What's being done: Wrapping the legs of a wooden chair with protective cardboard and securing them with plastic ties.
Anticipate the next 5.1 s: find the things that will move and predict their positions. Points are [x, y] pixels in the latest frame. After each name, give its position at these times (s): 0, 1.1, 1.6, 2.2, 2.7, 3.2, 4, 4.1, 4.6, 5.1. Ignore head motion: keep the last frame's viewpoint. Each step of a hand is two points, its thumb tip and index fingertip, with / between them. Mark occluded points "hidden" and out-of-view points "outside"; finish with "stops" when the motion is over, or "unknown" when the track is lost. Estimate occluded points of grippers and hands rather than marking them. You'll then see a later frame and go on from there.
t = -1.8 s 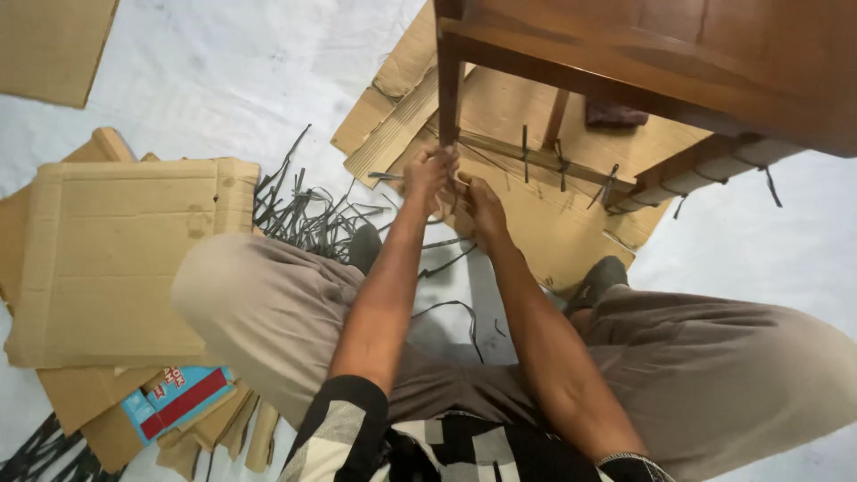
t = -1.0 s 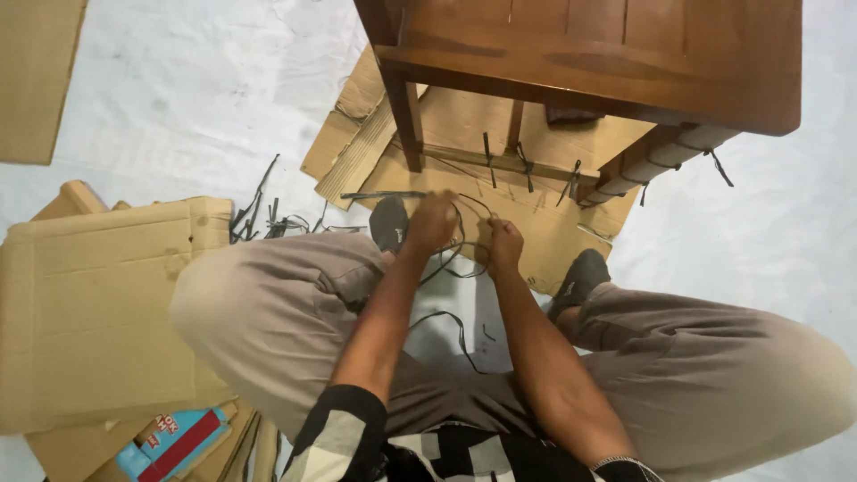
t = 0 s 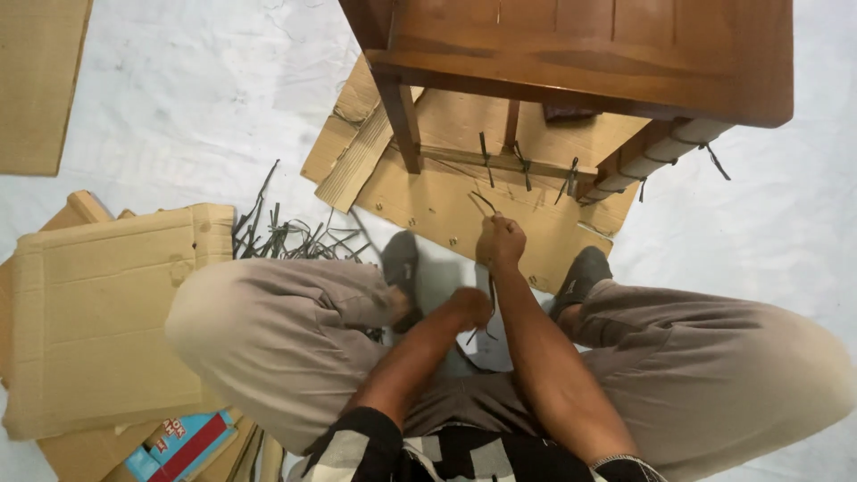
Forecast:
black plastic tie: [493, 261] [448, 212] [450, 201] [437, 161] [437, 152] [436, 151] [439, 148] [440, 147] [439, 151] [445, 143]
left hand: [482, 323]/[479, 320] [459, 158]/[456, 155] [453, 156]/[455, 154] [437, 150]/[431, 129] [435, 145]/[435, 138] [434, 146]/[434, 141] [437, 140]/[439, 134] [436, 141]/[440, 133] [436, 144]/[441, 138] [438, 147]/[444, 147]
right hand: [494, 212]/[492, 218] [450, 177]/[449, 173] [452, 176]/[451, 174] [440, 184]/[436, 184] [444, 176]/[451, 172] [428, 192]/[431, 189] [444, 162]/[443, 154] [441, 165]/[437, 164] [446, 159]/[445, 173] [451, 126]/[449, 131]

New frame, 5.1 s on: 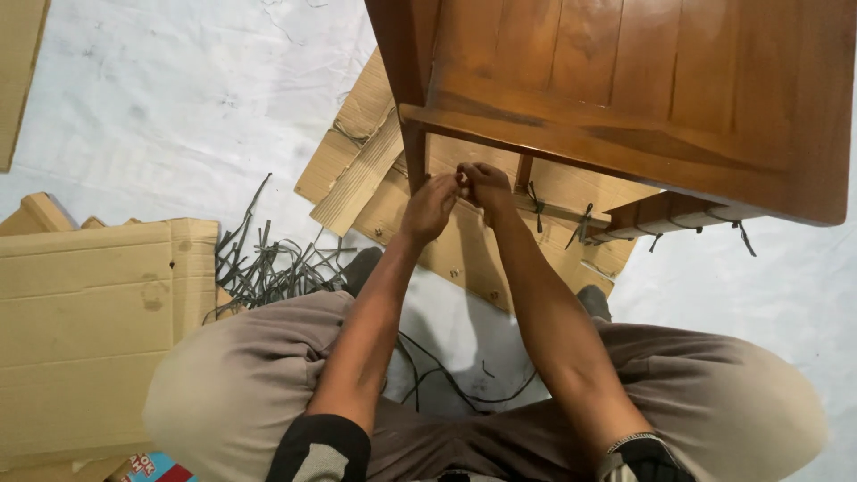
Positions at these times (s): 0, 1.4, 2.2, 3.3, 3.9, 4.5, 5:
black plastic tie: [461, 185] [473, 185] [459, 206] stops
left hand: [456, 194]/[461, 194] [466, 195]/[462, 188] [460, 202]/[459, 200] [457, 224]/[457, 220] [454, 227]/[455, 222] [446, 217]/[442, 220] [456, 203]/[461, 193]
right hand: [467, 164]/[464, 167] [458, 220]/[462, 213] [454, 228]/[451, 238] [473, 212]/[473, 214] [455, 206]/[457, 211] stops

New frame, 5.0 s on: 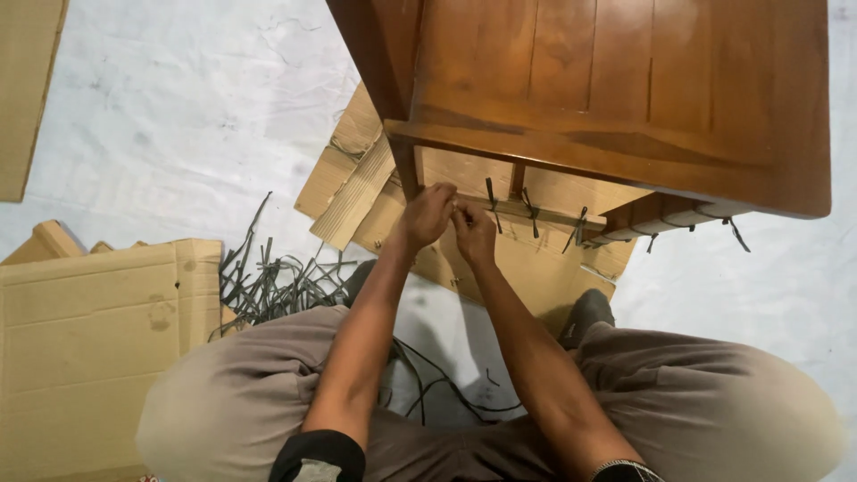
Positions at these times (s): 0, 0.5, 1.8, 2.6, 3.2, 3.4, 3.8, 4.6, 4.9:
left hand: [452, 202]/[456, 192] [448, 199]/[455, 202] [448, 207]/[452, 199] [449, 192]/[447, 191] [439, 187]/[438, 188] [438, 186]/[437, 189] [444, 185]/[442, 190] [458, 203]/[455, 206] [458, 201]/[455, 199]
right hand: [454, 210]/[454, 207] [460, 205]/[457, 212] [458, 208]/[454, 204] [455, 210]/[452, 204] [452, 221]/[455, 226] [451, 224]/[451, 226] [451, 225]/[451, 225] [456, 208]/[455, 200] [450, 207]/[452, 209]

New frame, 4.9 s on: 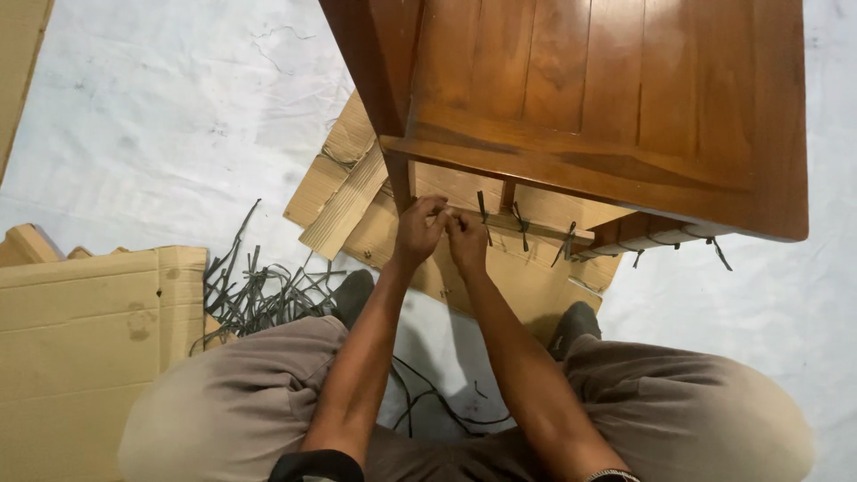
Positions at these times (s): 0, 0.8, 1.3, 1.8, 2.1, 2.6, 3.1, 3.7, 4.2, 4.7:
left hand: [451, 211]/[448, 210] [441, 214]/[445, 210] [442, 213]/[446, 207] [438, 211]/[445, 209] [439, 210]/[444, 208] [439, 209]/[447, 207] [445, 209]/[446, 205] [444, 205]/[442, 202] [441, 198]/[437, 199] [442, 197]/[434, 199]
right hand: [443, 216]/[445, 219] [450, 215]/[450, 220] [452, 215]/[453, 211] [445, 216]/[445, 210] [446, 215]/[448, 214] [446, 219]/[445, 218] [448, 215]/[448, 216] [445, 217]/[445, 211] [442, 218]/[446, 219] [444, 233]/[442, 237]

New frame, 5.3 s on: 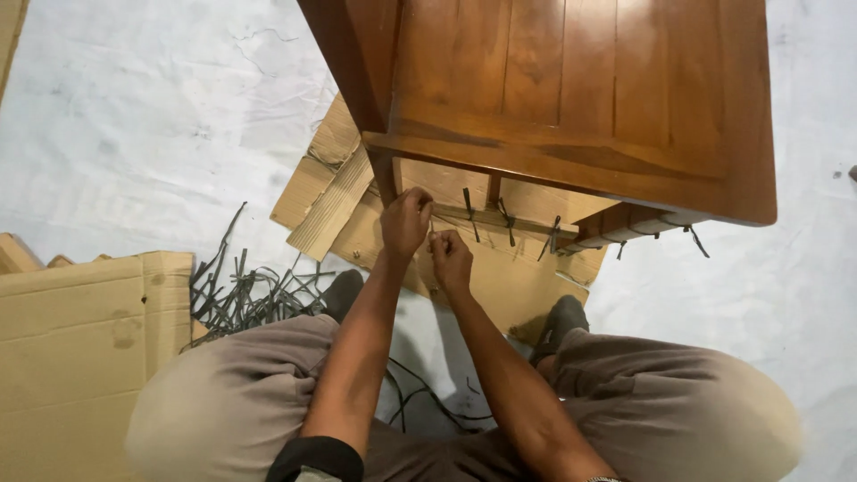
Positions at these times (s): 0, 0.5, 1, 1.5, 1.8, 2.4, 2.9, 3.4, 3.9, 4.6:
wooden chair: [552, 112] [552, 112] [552, 112] [552, 112] [552, 112] [558, 100] [578, 92] [569, 76] [571, 84] [580, 83]
long corrugated cardboard strip: [335, 199] [335, 199] [335, 199] [335, 199] [335, 199] [335, 199] [335, 199] [335, 199] [335, 199] [416, 227]
black plastic tie: [431, 222] [431, 227] [433, 231] [431, 240] [545, 238] stops
left hand: [432, 205]/[429, 202] [430, 205]/[427, 202] [430, 207]/[429, 201] [433, 206]/[433, 202] [423, 210]/[422, 203] [354, 143]/[352, 121] [373, 142]/[394, 100] [421, 146]/[419, 111] [482, 177]/[498, 165] [443, 232]/[440, 211]
right hand: [436, 234]/[433, 242] [430, 242]/[430, 250] [431, 244]/[432, 251] [429, 259]/[431, 266] [441, 252]/[440, 255] [654, 213]/[684, 202] [640, 144]/[730, 170] [689, 103]/[766, 83] [749, 90]/[807, 57] [619, 203]/[599, 211]

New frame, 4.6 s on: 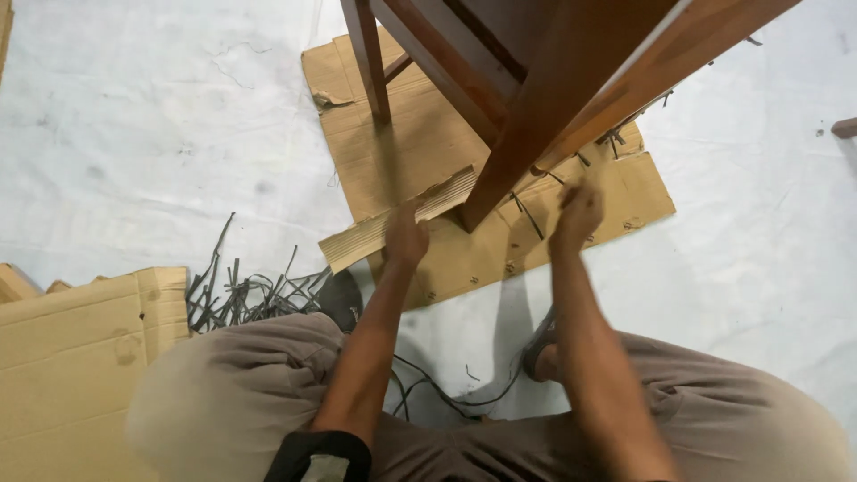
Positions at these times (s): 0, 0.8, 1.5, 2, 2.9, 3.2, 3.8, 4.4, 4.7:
long corrugated cardboard strip: [399, 220] [412, 210] [443, 214] [492, 193] [486, 194] [488, 191] [484, 191] [503, 188] [503, 188]
left hand: [426, 221]/[421, 202] [376, 228]/[382, 226] [404, 230]/[412, 233] [474, 222]/[460, 198] [473, 210]/[460, 198] [478, 214]/[461, 197] [463, 214]/[449, 196] [371, 240]/[363, 231] [325, 263]/[317, 261]
right hand: [588, 180]/[570, 189] [470, 241]/[467, 239] [448, 237]/[440, 225] [511, 208]/[507, 201] [508, 209]/[505, 200] [506, 214]/[504, 204] [496, 251]/[490, 246] [415, 282]/[411, 279] [413, 286]/[410, 284]

